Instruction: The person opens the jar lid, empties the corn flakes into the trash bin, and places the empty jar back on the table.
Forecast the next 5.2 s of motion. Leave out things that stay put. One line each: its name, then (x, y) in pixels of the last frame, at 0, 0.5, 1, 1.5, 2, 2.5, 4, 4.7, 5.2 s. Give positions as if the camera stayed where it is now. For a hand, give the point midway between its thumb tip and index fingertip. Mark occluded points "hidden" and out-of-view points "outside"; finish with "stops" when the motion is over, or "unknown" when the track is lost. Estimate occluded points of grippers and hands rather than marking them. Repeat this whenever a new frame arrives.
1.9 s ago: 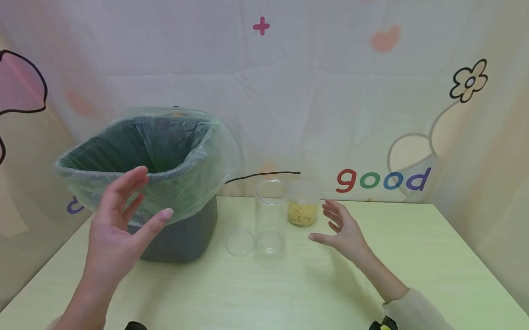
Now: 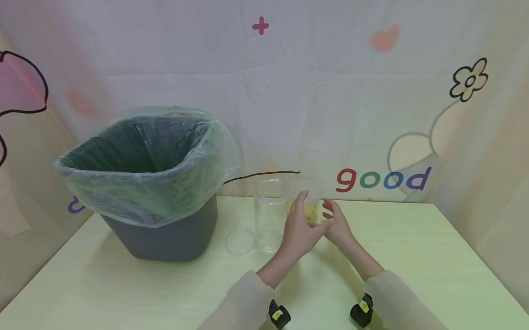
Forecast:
short clear jar of corn flakes: (305, 205) (305, 205) hidden hidden hidden hidden (343, 221) (344, 222) (342, 217)
wide translucent jar lid: (303, 187) (303, 187) (306, 187) (307, 187) (320, 185) (329, 186) (340, 202) (339, 203) (337, 199)
left hand: (318, 202) (310, 191) (304, 187) (305, 188) (318, 183) (327, 185) (339, 199) (340, 200) (336, 194)
right hand: (320, 207) (316, 200) (309, 196) (311, 197) (324, 195) (331, 198) (339, 214) (338, 215) (339, 208)

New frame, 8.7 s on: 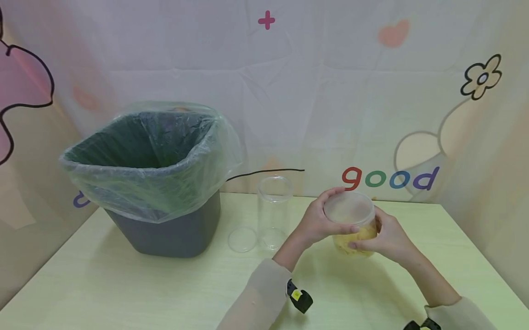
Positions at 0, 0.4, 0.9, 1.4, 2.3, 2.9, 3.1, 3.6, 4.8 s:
left hand: (347, 205) (346, 200) (343, 197) (340, 195) (345, 202) (342, 197) stops

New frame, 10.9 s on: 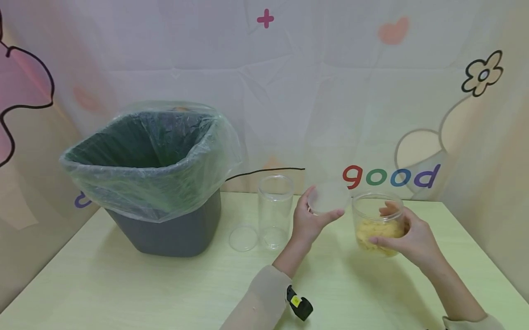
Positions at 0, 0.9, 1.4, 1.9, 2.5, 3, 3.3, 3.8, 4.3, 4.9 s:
short clear jar of corn flakes: (379, 225) (369, 224) (359, 224) (355, 224) (357, 224) (357, 223) (357, 223) (361, 223) (368, 220) (379, 215)
wide translucent jar lid: (329, 199) (321, 207) (317, 215) (314, 216) (312, 218) stops
left hand: (325, 195) (318, 205) (315, 210) (313, 212) (311, 212) (307, 212) (306, 210) (312, 203) (326, 201) (334, 199)
right hand: (372, 216) (364, 215) (355, 215) (351, 216) (352, 216) (353, 216) (353, 216) (356, 214) (363, 211) (373, 207)

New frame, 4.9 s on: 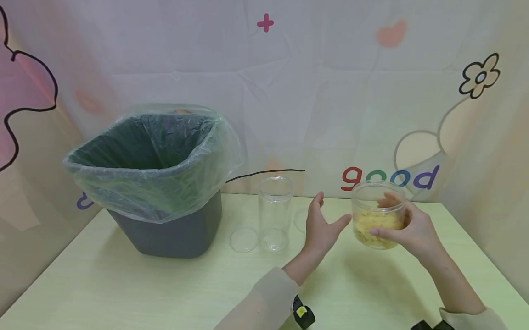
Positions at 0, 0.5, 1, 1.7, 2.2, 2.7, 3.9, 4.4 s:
short clear jar of corn flakes: (379, 215) (378, 209) (370, 201) (349, 189) (328, 177) (314, 167) (267, 138) (246, 128)
left hand: (334, 200) (333, 189) (325, 178) (306, 167) (282, 156) (262, 151) (178, 129) (135, 129)
right hand: (372, 208) (372, 203) (365, 196) (343, 186) (326, 174) (313, 166) (274, 150) (251, 138)

